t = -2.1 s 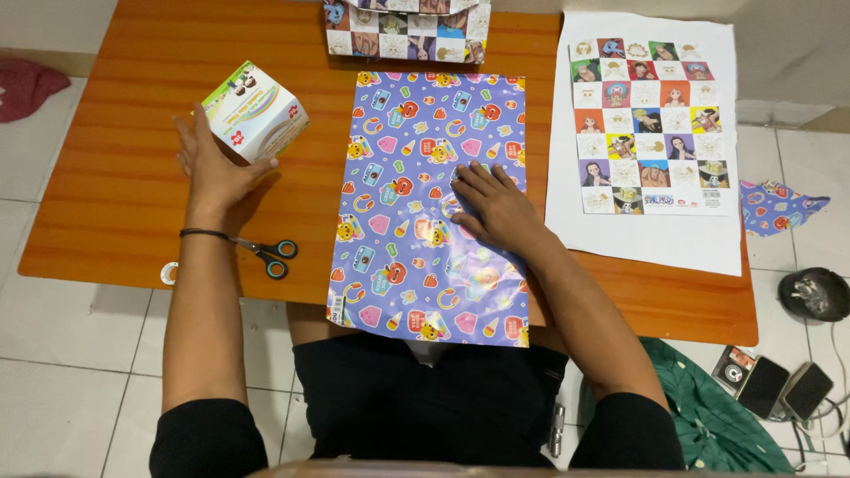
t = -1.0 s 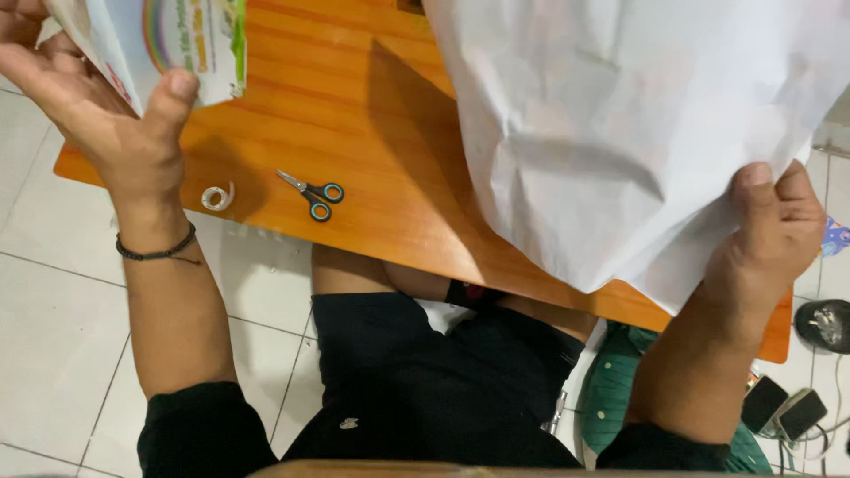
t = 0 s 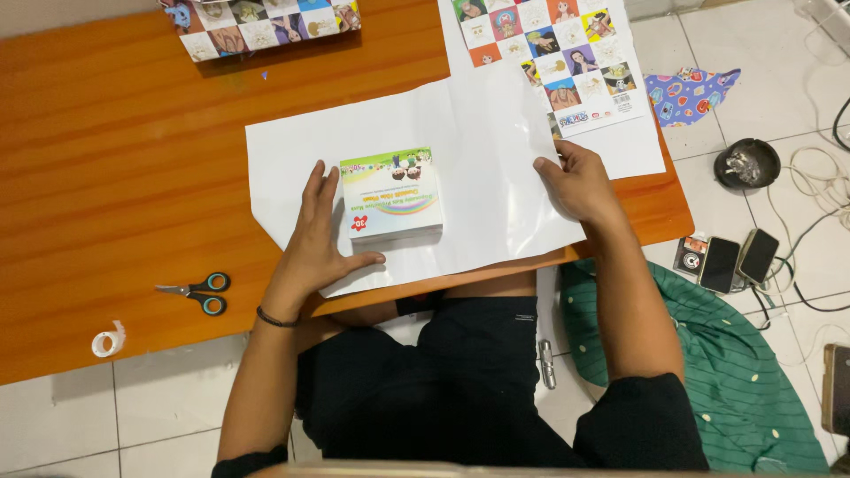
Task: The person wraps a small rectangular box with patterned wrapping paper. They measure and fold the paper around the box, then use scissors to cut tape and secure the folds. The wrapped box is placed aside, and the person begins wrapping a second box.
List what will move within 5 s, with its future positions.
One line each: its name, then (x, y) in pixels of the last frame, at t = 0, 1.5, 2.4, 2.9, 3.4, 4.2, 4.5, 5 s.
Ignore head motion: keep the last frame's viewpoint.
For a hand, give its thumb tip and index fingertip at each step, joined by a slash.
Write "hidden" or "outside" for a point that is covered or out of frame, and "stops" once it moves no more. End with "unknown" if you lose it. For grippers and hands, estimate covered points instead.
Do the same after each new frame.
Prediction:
small white and green printed box: (390, 197) (373, 193) (387, 175) (393, 189) (399, 186) (393, 205) (358, 206) (358, 206)
purple patterned wrapping paper sheet: (418, 183) (394, 198) (397, 194) (406, 207) (407, 220) (389, 231) (385, 229) (386, 244)
left hand: (381, 261)/(337, 169) (382, 241)/(347, 177) (393, 225)/(348, 164) (392, 224)/(333, 172) (440, 255)/(340, 184) (390, 273)/(344, 184) (331, 325)/(342, 279) (320, 360)/(334, 335)
right hand: (536, 162)/(536, 149) (528, 205)/(531, 189) (529, 208)/(524, 178) (540, 205)/(531, 171) (505, 298)/(503, 286) (518, 266)/(519, 236) (522, 292)/(499, 269) (500, 309)/(477, 284)

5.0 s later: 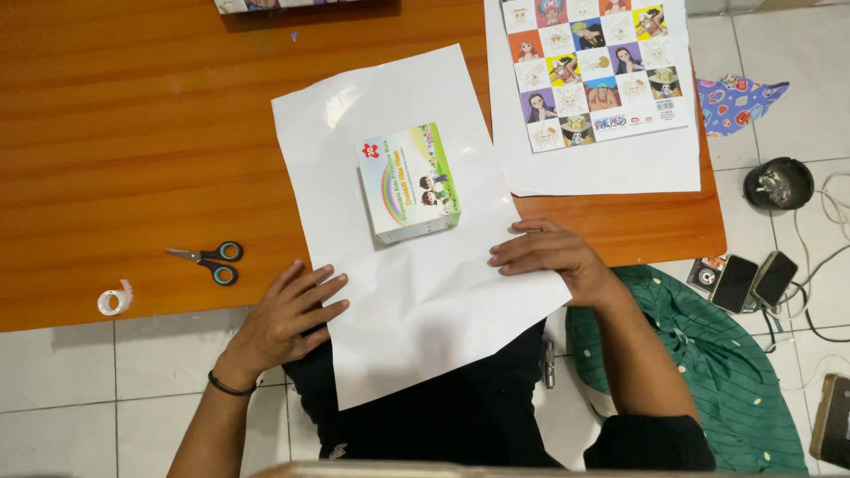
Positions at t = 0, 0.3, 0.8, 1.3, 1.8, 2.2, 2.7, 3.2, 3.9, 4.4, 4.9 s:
purple patterned wrapping paper sheet: (412, 219) (410, 212) (401, 211) (397, 205) (406, 204) (394, 236) (379, 208) (379, 212) (374, 204) stops
left hand: (328, 329)/(346, 306) (317, 304)/(339, 303) (320, 297)/(329, 293) (308, 266)/(315, 265) (310, 263)/(270, 234) (396, 303)/(335, 247) (390, 244)/(381, 201) (387, 235)/(383, 202) (394, 212)/(400, 206) (400, 219)/(401, 208) (406, 222)/(399, 200)
right hand: (527, 303)/(505, 274) (513, 280)/(498, 267) (525, 249)/(511, 245) (489, 183)/(495, 149) (417, 205)/(423, 154) (413, 223)/(430, 223) (405, 198)/(401, 204) (460, 230)/(466, 211) (449, 213)/(483, 187) (452, 167)/(465, 161) (457, 171)/(473, 161)

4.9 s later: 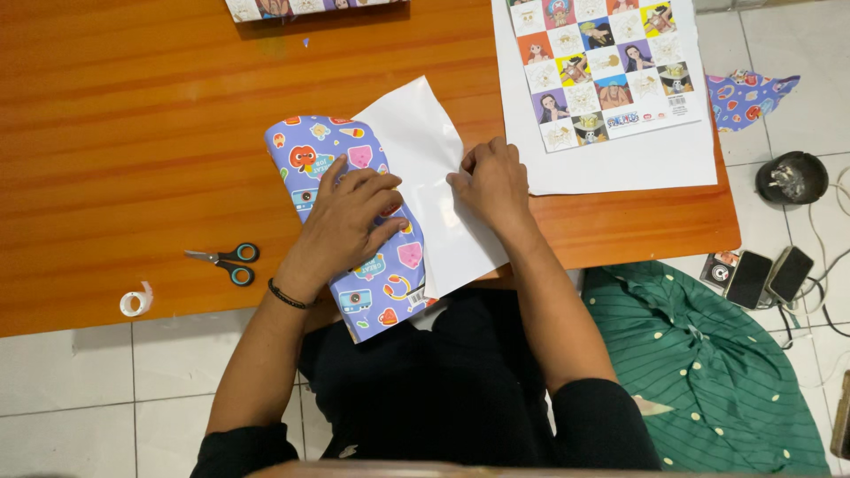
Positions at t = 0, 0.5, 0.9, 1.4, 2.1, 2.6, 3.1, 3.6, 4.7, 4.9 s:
purple patterned wrapping paper sheet: (380, 210) (364, 218) (357, 217) (356, 217) (382, 256) (382, 257) (384, 258) (381, 249) (396, 226) (393, 225)
left hand: (405, 228)/(397, 207) (404, 246)/(397, 204) (322, 208)/(330, 199) (337, 197)/(320, 168) (398, 275)/(374, 151) (397, 278)/(379, 161) (398, 269)/(383, 163) (403, 311)/(329, 219) (354, 266)/(339, 219) (351, 261)/(333, 213)
right hand: (456, 176)/(471, 166) (408, 196)/(410, 167) (396, 204)/(392, 168) (371, 234)/(354, 197) (455, 183)/(464, 152) (444, 165)/(450, 173) (430, 176)/(423, 151) (422, 169)/(430, 141) (406, 303)/(395, 259) (400, 296)/(386, 255)

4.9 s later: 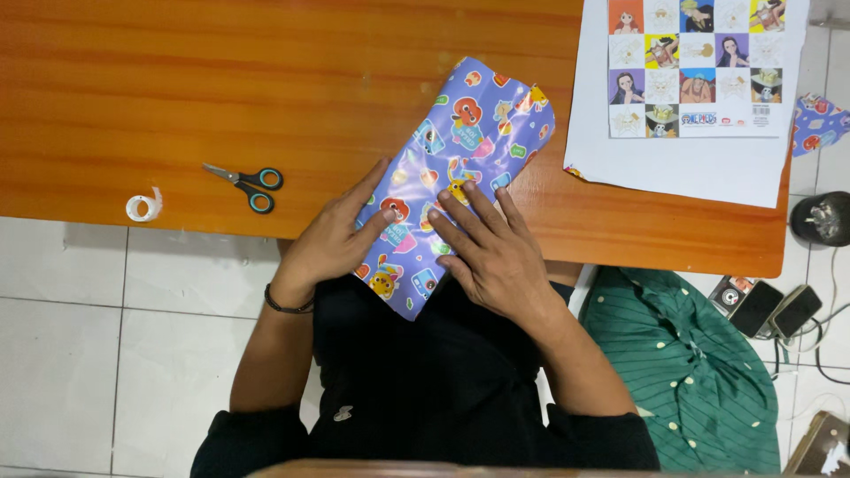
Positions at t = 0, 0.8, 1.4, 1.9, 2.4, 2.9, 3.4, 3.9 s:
small white and green printed box: hidden hidden hidden hidden (432, 169) (422, 162) (398, 159) (384, 162)
purple patterned wrapping paper sheet: (445, 183) (416, 126) (416, 101) (416, 134) (431, 149) (414, 154) stops
left hand: (393, 213)/(382, 158) (331, 179)/(337, 141) (383, 211)/(372, 183) (335, 200)/(357, 180) (320, 229)/(329, 170) (374, 223)/(325, 169) (355, 213)/(285, 162) (303, 154)/(300, 141)
right hand: (438, 259)/(432, 214) (423, 175)/(400, 140) (414, 141)/(404, 104) (527, 79)/(539, 32) (569, 96)/(556, 40) (459, 187)/(450, 109) (440, 198)/(416, 126) (428, 200)/(405, 130)

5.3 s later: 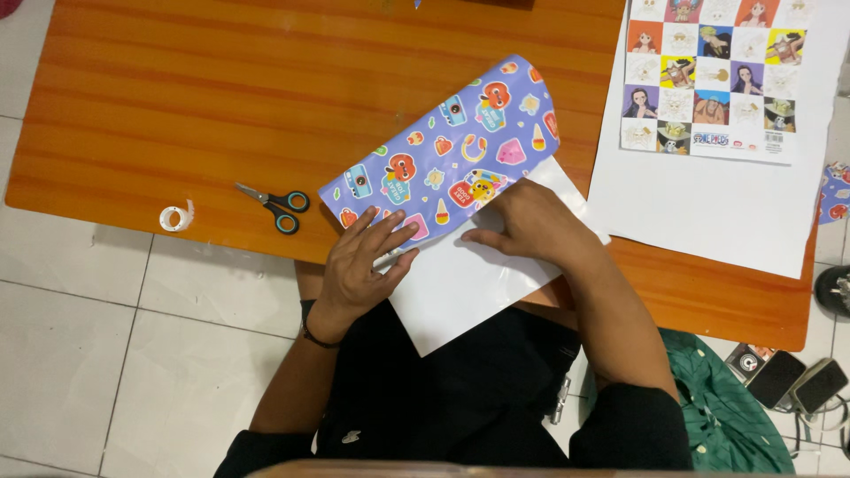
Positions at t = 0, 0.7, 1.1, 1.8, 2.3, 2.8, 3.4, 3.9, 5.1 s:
small white and green printed box: hidden hidden hidden hidden hidden (377, 184) hidden hidden (442, 166)
purple patterned wrapping paper sheet: (454, 197) (456, 199) (457, 199) (456, 202) (453, 186) (456, 146) (451, 155) (455, 151) (455, 144)
left hand: (416, 250)/(397, 218) (417, 260)/(370, 224) (411, 247)/(395, 234) (412, 261)/(381, 232) (405, 260)/(376, 235) (393, 218)/(371, 184) (381, 180)/(385, 174) (405, 173)/(399, 159) (401, 166)/(397, 156)
right hand: (476, 242)/(477, 208) (434, 232)/(415, 219) (433, 235)/(409, 225) (435, 230)/(413, 223) (426, 207)/(413, 203) (425, 155)/(413, 153) (420, 165)/(405, 151) (417, 168)/(412, 152) (473, 159)/(468, 142)

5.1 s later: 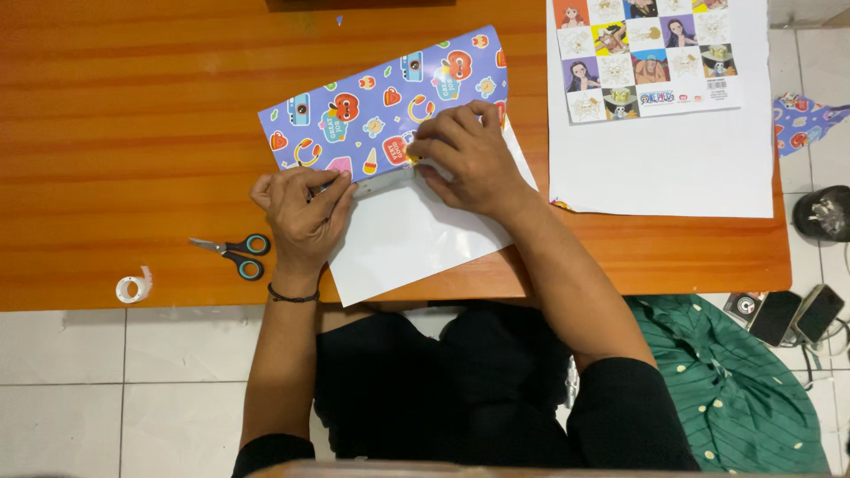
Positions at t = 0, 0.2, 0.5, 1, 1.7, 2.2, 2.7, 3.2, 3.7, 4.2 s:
purple patterned wrapping paper sheet: (402, 157) (404, 158) (402, 155) (403, 157) (400, 162) (394, 160) (398, 161) (382, 142) (396, 135) (395, 132)
left hand: (356, 187)/(349, 178) (354, 187)/(350, 178) (356, 185)/(349, 183) (356, 186)/(349, 184) (327, 197)/(318, 193) (367, 328)/(357, 284) (352, 306)/(351, 291) (309, 214)/(299, 210) (342, 216)/(296, 158) (342, 197)/(337, 177)
right hand: (424, 168)/(413, 153) (429, 161)/(423, 151) (446, 136)/(451, 142) (559, 99)/(555, 90) (382, 176)/(380, 164) (380, 175)/(375, 165) (381, 178)/(376, 166) (395, 231)/(381, 170) (409, 188)/(397, 183) (404, 179)/(397, 168)

